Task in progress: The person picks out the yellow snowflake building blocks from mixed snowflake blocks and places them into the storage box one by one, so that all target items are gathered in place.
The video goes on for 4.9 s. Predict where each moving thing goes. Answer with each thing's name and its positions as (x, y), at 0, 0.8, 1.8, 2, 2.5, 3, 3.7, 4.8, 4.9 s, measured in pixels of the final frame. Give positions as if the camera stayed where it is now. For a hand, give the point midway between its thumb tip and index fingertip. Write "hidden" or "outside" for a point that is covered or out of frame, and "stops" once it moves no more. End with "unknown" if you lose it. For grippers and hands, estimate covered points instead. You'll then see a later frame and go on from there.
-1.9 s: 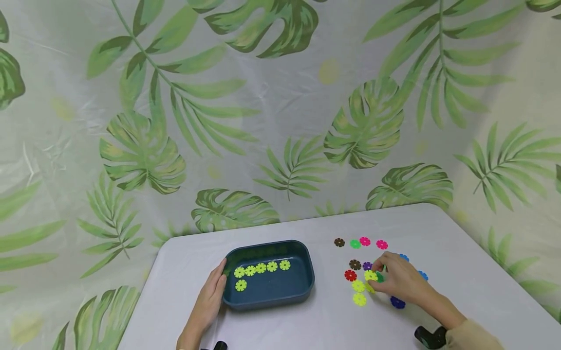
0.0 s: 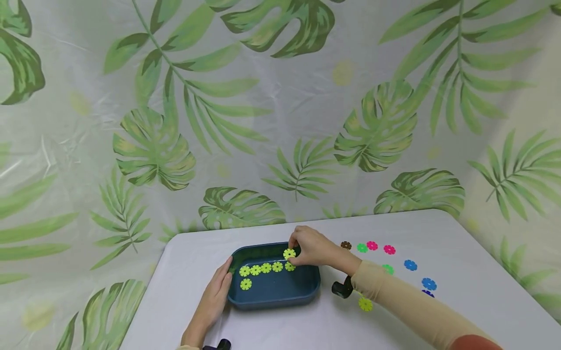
yellow snowflake block: (289, 254) (269, 267) (255, 270) (258, 275) (256, 280) stops
right hand: (293, 255) (273, 268) (263, 271) (263, 275) (262, 280) (262, 280) (262, 264) (373, 266) (376, 271)

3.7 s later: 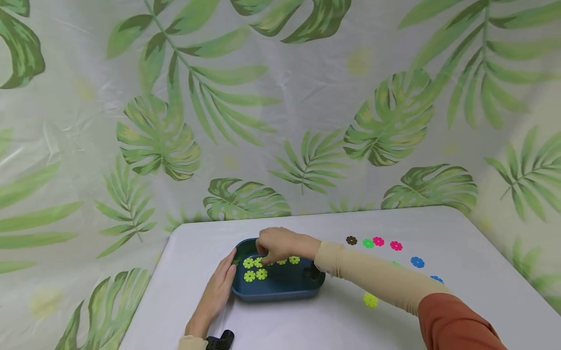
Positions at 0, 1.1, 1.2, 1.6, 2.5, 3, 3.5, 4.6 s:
yellow snowflake block: hidden (385, 287) (385, 287) (385, 287) (385, 287) (384, 287) (385, 285) (338, 242)
right hand: (267, 258) (380, 263) (383, 268) (388, 283) (387, 285) (385, 287) (386, 285) (342, 244)

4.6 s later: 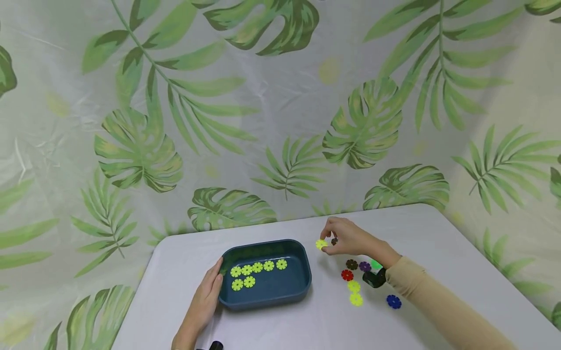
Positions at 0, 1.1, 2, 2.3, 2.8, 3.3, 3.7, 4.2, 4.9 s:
yellow snowflake block: (322, 244) (265, 262) (256, 272) (259, 276) (261, 278) stops
right hand: (325, 246) (269, 261) (262, 272) (264, 275) (265, 276) (265, 279) (265, 278) (275, 248) (346, 247)

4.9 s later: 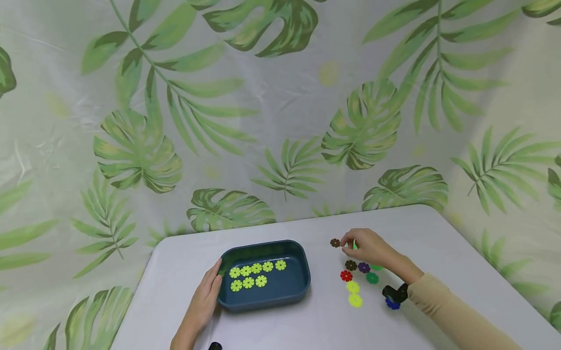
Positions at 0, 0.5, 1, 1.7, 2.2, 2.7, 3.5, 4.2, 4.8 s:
yellow snowflake block: (352, 287) (352, 287) (352, 287) (352, 287) (352, 286) (353, 285) (343, 259) (309, 250) (283, 259)
right hand: (345, 248) (361, 276) (357, 284) (356, 286) (355, 286) (355, 286) (346, 261) (313, 252) (288, 258)

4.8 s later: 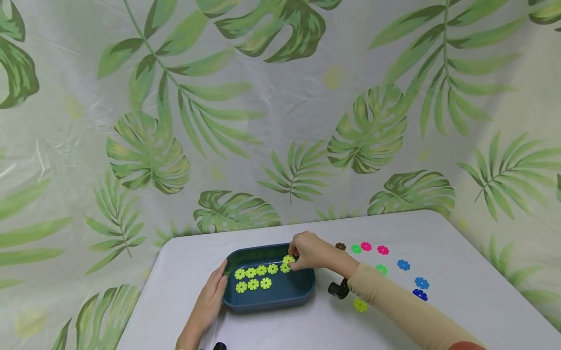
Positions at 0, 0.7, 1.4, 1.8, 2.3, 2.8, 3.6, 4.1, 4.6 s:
yellow snowflake block: (288, 261) (273, 266) (275, 273) (277, 277) stops
right hand: (293, 260) (278, 266) (282, 274) (283, 276) (281, 277) (280, 277) (280, 270) (300, 246) (342, 254)

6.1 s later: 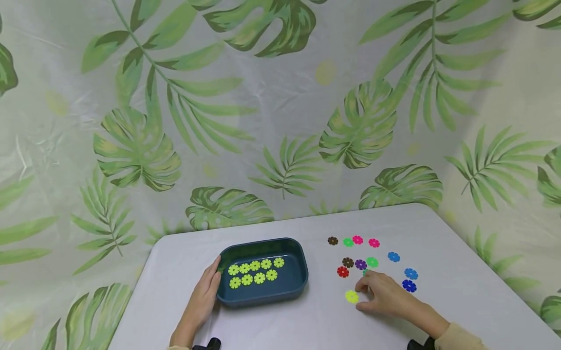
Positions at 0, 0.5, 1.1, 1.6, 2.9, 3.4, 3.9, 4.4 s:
yellow snowflake block: (352, 297) (352, 296) (351, 296) (348, 286) (297, 249) (285, 252) (282, 260) (280, 265)
right hand: (358, 298) (354, 297) (353, 296) (351, 285) (301, 250) (289, 252) (289, 259) (285, 265)

